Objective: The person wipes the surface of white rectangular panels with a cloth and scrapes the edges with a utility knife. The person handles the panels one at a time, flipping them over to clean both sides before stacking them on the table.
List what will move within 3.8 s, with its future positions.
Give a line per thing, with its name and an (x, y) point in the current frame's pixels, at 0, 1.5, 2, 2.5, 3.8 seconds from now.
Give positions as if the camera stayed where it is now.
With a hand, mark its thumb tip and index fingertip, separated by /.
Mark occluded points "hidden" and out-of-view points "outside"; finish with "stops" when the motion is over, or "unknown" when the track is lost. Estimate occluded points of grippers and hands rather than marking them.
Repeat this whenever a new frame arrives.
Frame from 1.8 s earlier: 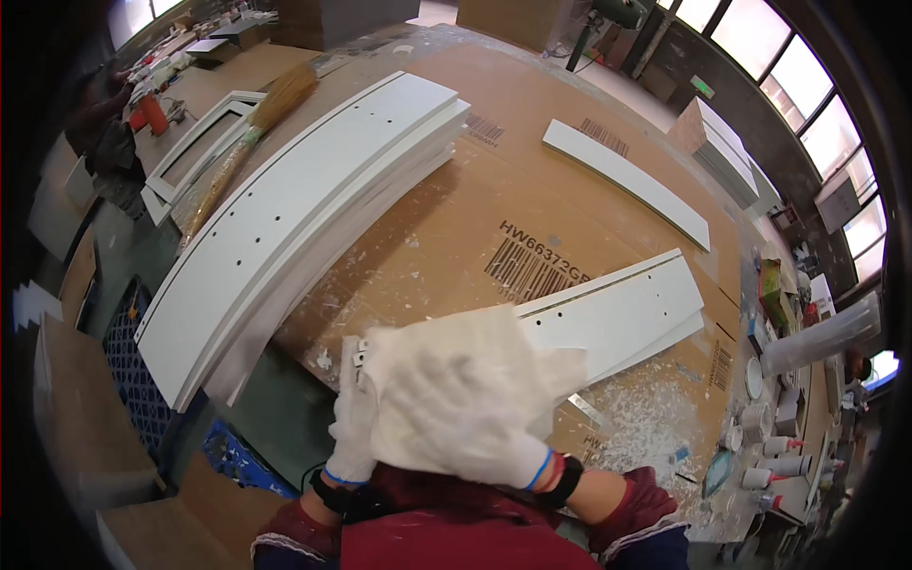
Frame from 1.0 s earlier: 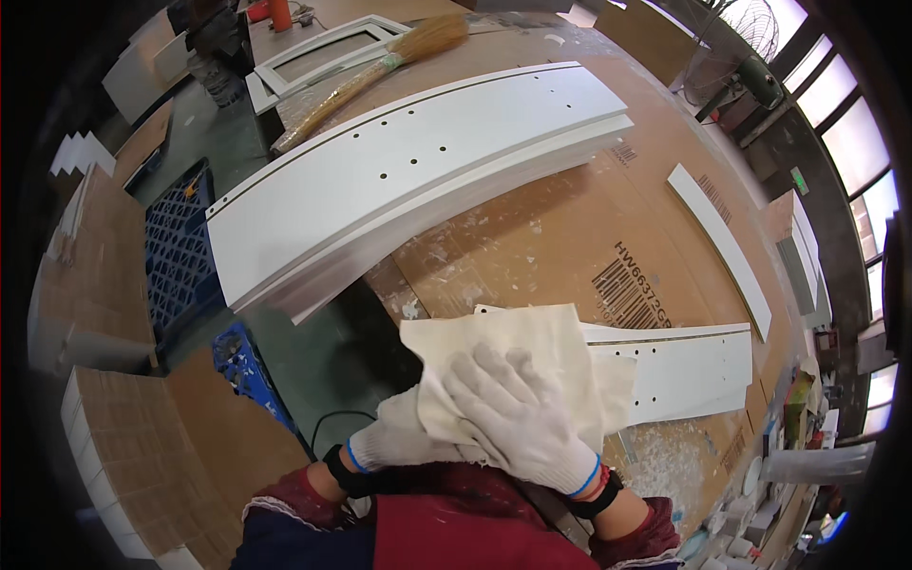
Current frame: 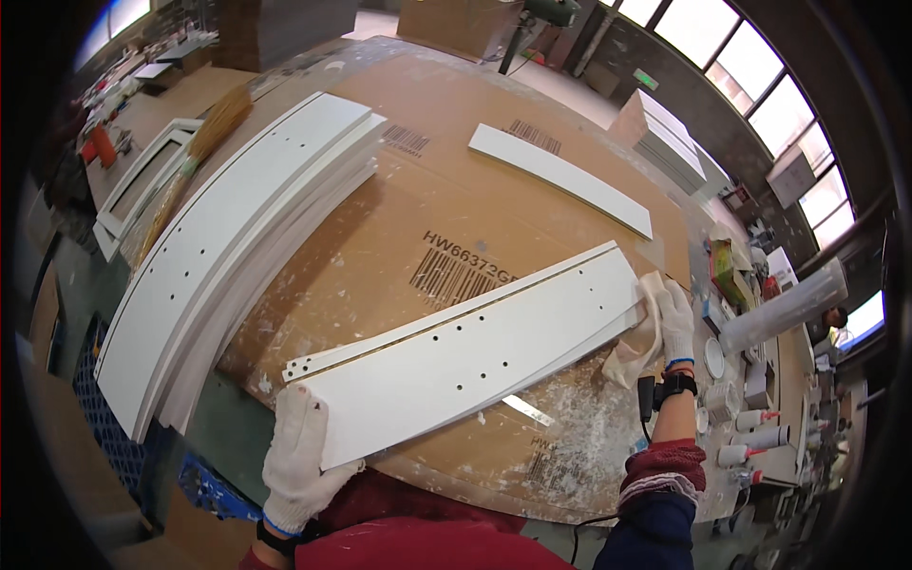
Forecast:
white rectangular panel with groove and holes: (470, 356) (451, 329) (463, 311) (417, 332) (413, 335)
cream wiping cloth: (637, 339) (544, 378) (418, 344) (503, 282) (535, 364)
left hand: (354, 464)/(318, 406) (278, 435)/(284, 405) (257, 453)/(281, 433) (316, 368)/(334, 361) (253, 457)/(260, 430)
right hand: (661, 293)/(661, 285) (500, 392)/(502, 363) (446, 389)/(442, 339) (485, 308)/(487, 268) (622, 399)/(630, 363)

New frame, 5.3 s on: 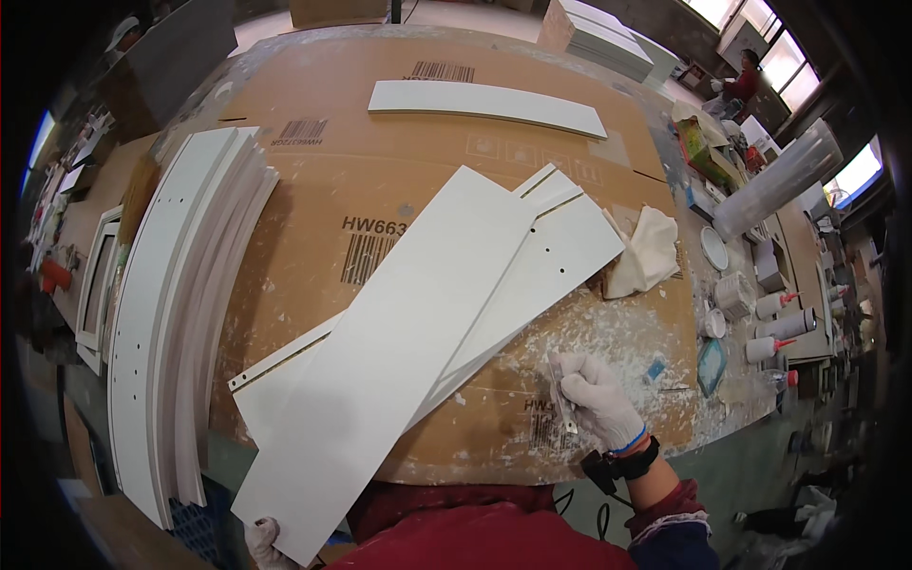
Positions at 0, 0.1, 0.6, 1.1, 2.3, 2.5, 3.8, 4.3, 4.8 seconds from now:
white rectangular panel with groove and holes: (388, 349) (387, 349) (385, 340) (397, 336) (395, 343) (400, 341) (431, 341) (421, 349) (434, 336)
metal utility knife blade: (560, 392) (557, 388) (420, 324) (523, 197) (487, 233) (546, 177) (476, 168) (467, 187) (536, 154)
left hand: (260, 519)/(269, 491) (257, 517)/(266, 488) (253, 508)/(262, 492) (254, 516)/(263, 507) (247, 516)/(260, 506) (247, 519)/(265, 510) (263, 511)/(268, 501) (254, 510)/(268, 496) (256, 499)/(271, 487)
right hand: (563, 380)/(558, 380) (563, 373)/(552, 368) (449, 339)/(442, 319) (537, 213)/(536, 207) (514, 239)/(507, 227) (549, 202)/(544, 194) (489, 184)/(493, 183) (496, 182)/(496, 179) (532, 162)/(537, 160)

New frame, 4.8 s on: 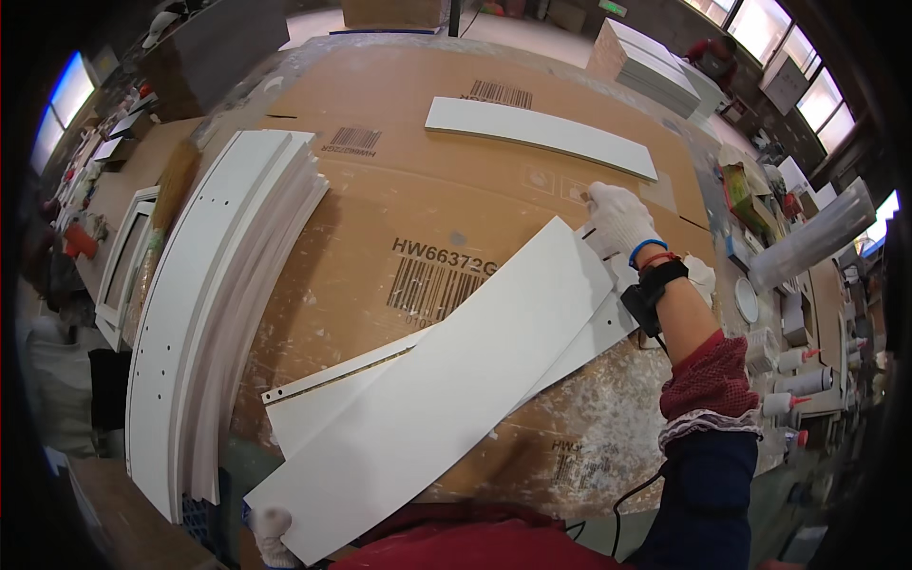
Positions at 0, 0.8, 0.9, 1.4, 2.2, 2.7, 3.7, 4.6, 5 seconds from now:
white rectangular panel with groove and holes: (463, 363) (407, 425) (405, 429) (394, 437) (395, 439) (438, 379) (425, 369) (426, 403) (432, 398)
metal utility knife blade: (586, 197) (569, 254) (525, 286) (273, 549) (339, 531) (385, 514) (550, 402) (412, 440) (489, 316)
left hand: (267, 505)/(283, 494) (330, 535)/(338, 507) (333, 533)/(342, 508) (352, 536)/(340, 502) (255, 513)/(334, 485) (319, 517)/(336, 491) (302, 513)/(297, 497) stops
right hand: (581, 205)/(585, 202) (570, 267)/(578, 262) (525, 302)/(531, 292) (311, 545)/(279, 537) (350, 547)/(335, 541) (410, 526)/(397, 511) (555, 401)/(548, 400) (443, 458)/(435, 444) (505, 338)/(502, 326)

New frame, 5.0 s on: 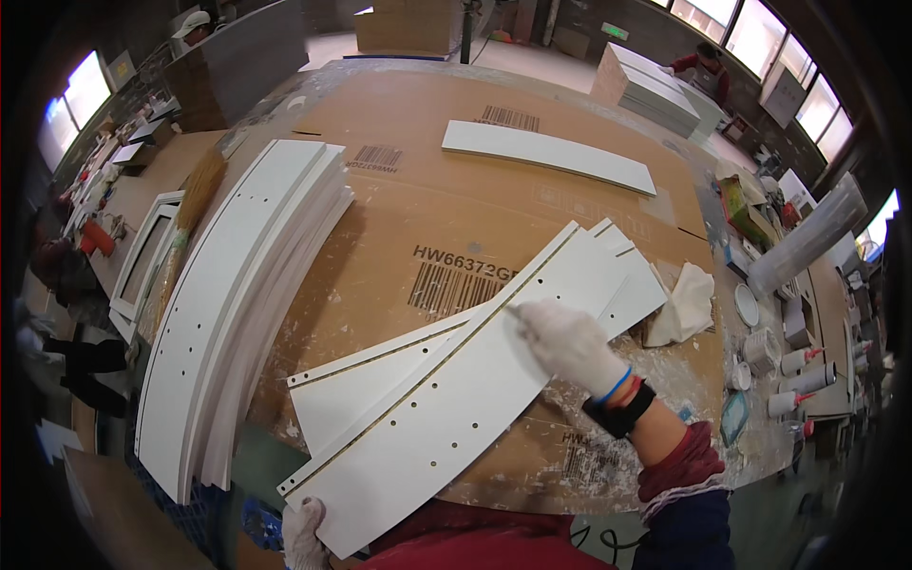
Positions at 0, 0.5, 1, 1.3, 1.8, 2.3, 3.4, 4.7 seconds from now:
white rectangular panel with groove and holes: (453, 392) (456, 398) (472, 385) (455, 387) (463, 381) (449, 418) (411, 458) (468, 380)
metal utility knife blade: (512, 309) (575, 255) (623, 211) (623, 227) (623, 252) (582, 286) (421, 343) (573, 403)
left hand: (311, 500)/(314, 484) (308, 495)/(312, 478) (307, 495)/(310, 481) (298, 495)/(305, 483) (296, 498)/(311, 483) (300, 488)/(333, 466) (379, 526)/(401, 496) (337, 501)/(351, 484)
right hand: (525, 330)/(523, 320) (507, 302)/(503, 296) (628, 220)/(631, 219) (534, 267)/(535, 262) (634, 250)/(639, 247) (586, 300)/(591, 295) (420, 369)/(430, 362) (602, 422)/(600, 409)

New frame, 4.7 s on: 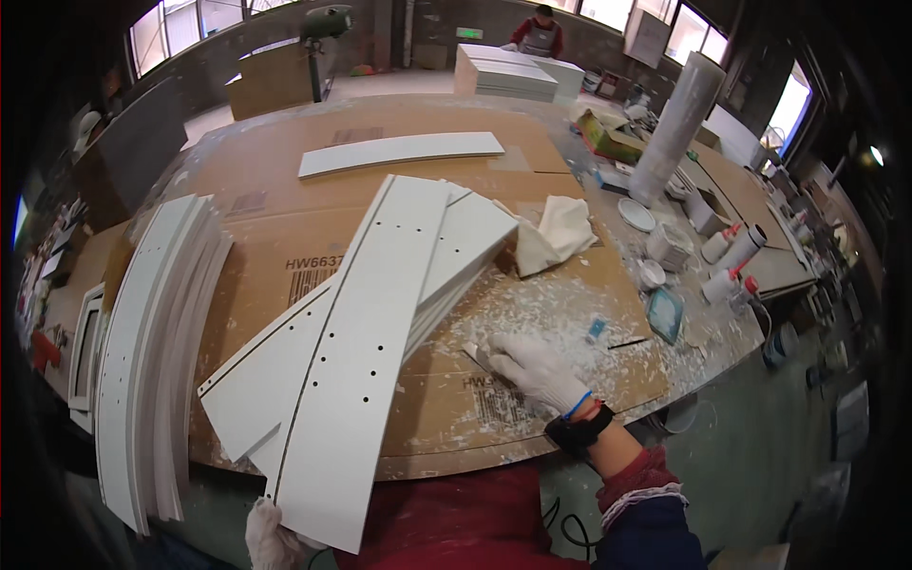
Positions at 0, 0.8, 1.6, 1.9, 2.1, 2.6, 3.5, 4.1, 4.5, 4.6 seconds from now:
white rectangular panel with groove and holes: (356, 356) (412, 345) (417, 317) (414, 318) (417, 315) (415, 316) (400, 331) (342, 346) (340, 365) (336, 380)
metal utility knife blade: (477, 356) (499, 364) stops
small blue block: (596, 329) (598, 343) (530, 468) (528, 469) (519, 463) (527, 467) (577, 446) (487, 417) (490, 401) (497, 385)
left hand: (271, 501)/(284, 486) (413, 491)/(424, 471) (494, 403)/(503, 403) (493, 402)/(504, 405) (497, 415)/(506, 403) (494, 403)/(502, 407) (441, 442)/(455, 442) (301, 500)/(336, 482) (303, 531)/(320, 514) (287, 545)/(302, 528)
right hand: (507, 360)/(504, 350) (604, 333)/(603, 321) (544, 482)/(541, 458) (542, 479)/(536, 457) (537, 479)/(528, 457) (543, 477)/(537, 453) (595, 450)/(596, 431) (509, 415)/(501, 400) (509, 400)/(501, 379) (516, 388)/(509, 367)

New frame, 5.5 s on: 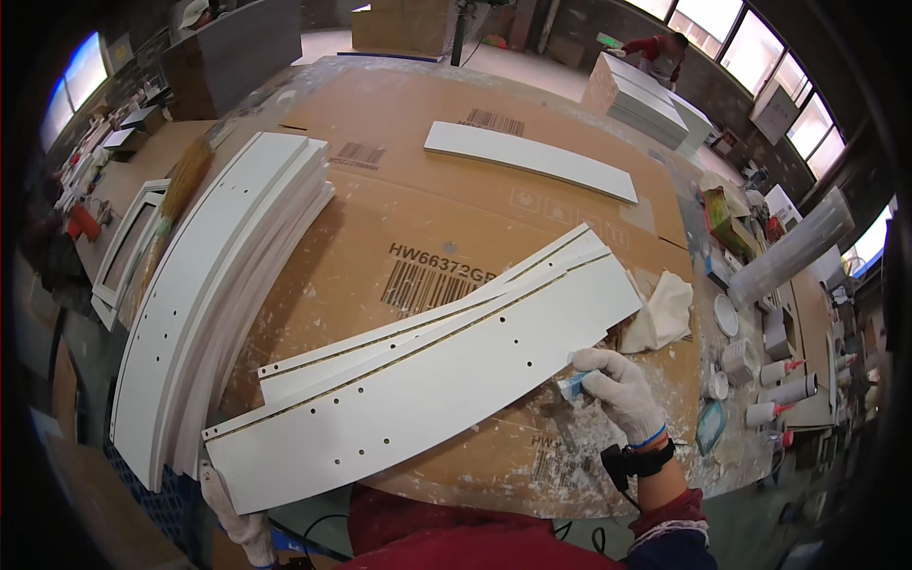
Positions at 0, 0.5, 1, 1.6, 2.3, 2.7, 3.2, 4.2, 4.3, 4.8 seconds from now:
white rectangular panel with groove and holes: (435, 392) (413, 376) (398, 369) (402, 374) (416, 374) (396, 406) (372, 417) (356, 440) (353, 449) (393, 485)
small blue block: (573, 385) (592, 378) (587, 398) (578, 259) (565, 247) (570, 245) (583, 305) (537, 488) (537, 488) hidden
left hand: (253, 492)/(211, 468) (213, 516)/(216, 500) (224, 495)/(231, 489) (236, 496)/(254, 486) (243, 501)/(257, 502) (263, 502)/(264, 506) (232, 477)/(255, 468) (278, 498)/(275, 481) (265, 496)/(273, 482) outside
right hand: (587, 378)/(578, 360) (607, 372)/(596, 354) (601, 388)/(593, 374) (588, 266)/(588, 247) (573, 247)/(571, 232) (587, 241)/(581, 224) (597, 283)/(589, 264) (383, 546)/(341, 541) (404, 561)/(373, 567) (570, 363)/(505, 353)

